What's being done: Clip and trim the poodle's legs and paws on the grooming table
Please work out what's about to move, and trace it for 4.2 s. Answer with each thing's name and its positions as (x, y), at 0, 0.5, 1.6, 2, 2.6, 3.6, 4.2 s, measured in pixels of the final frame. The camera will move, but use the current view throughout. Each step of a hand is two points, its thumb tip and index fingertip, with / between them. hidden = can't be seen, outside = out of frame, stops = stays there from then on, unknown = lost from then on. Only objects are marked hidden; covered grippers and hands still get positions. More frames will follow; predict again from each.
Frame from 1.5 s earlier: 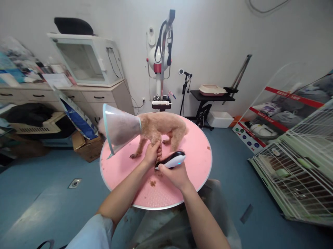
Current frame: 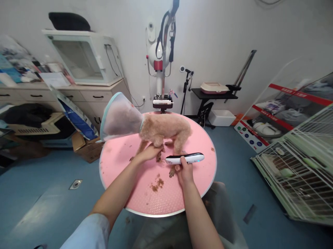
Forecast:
black and white electric clipper: (185, 158) (189, 161) (189, 165) (187, 167) (183, 169) (184, 161) (191, 163)
right hand: (179, 157)/(177, 159) (181, 158)/(180, 157) (182, 163)/(186, 158) unknown

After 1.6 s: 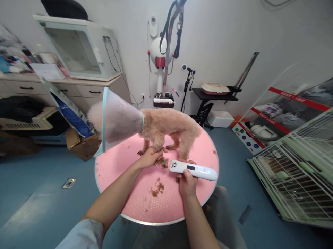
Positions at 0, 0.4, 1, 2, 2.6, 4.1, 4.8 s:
black and white electric clipper: (193, 170) (191, 172) (186, 174) (188, 166) (196, 168) (187, 170) (184, 169)

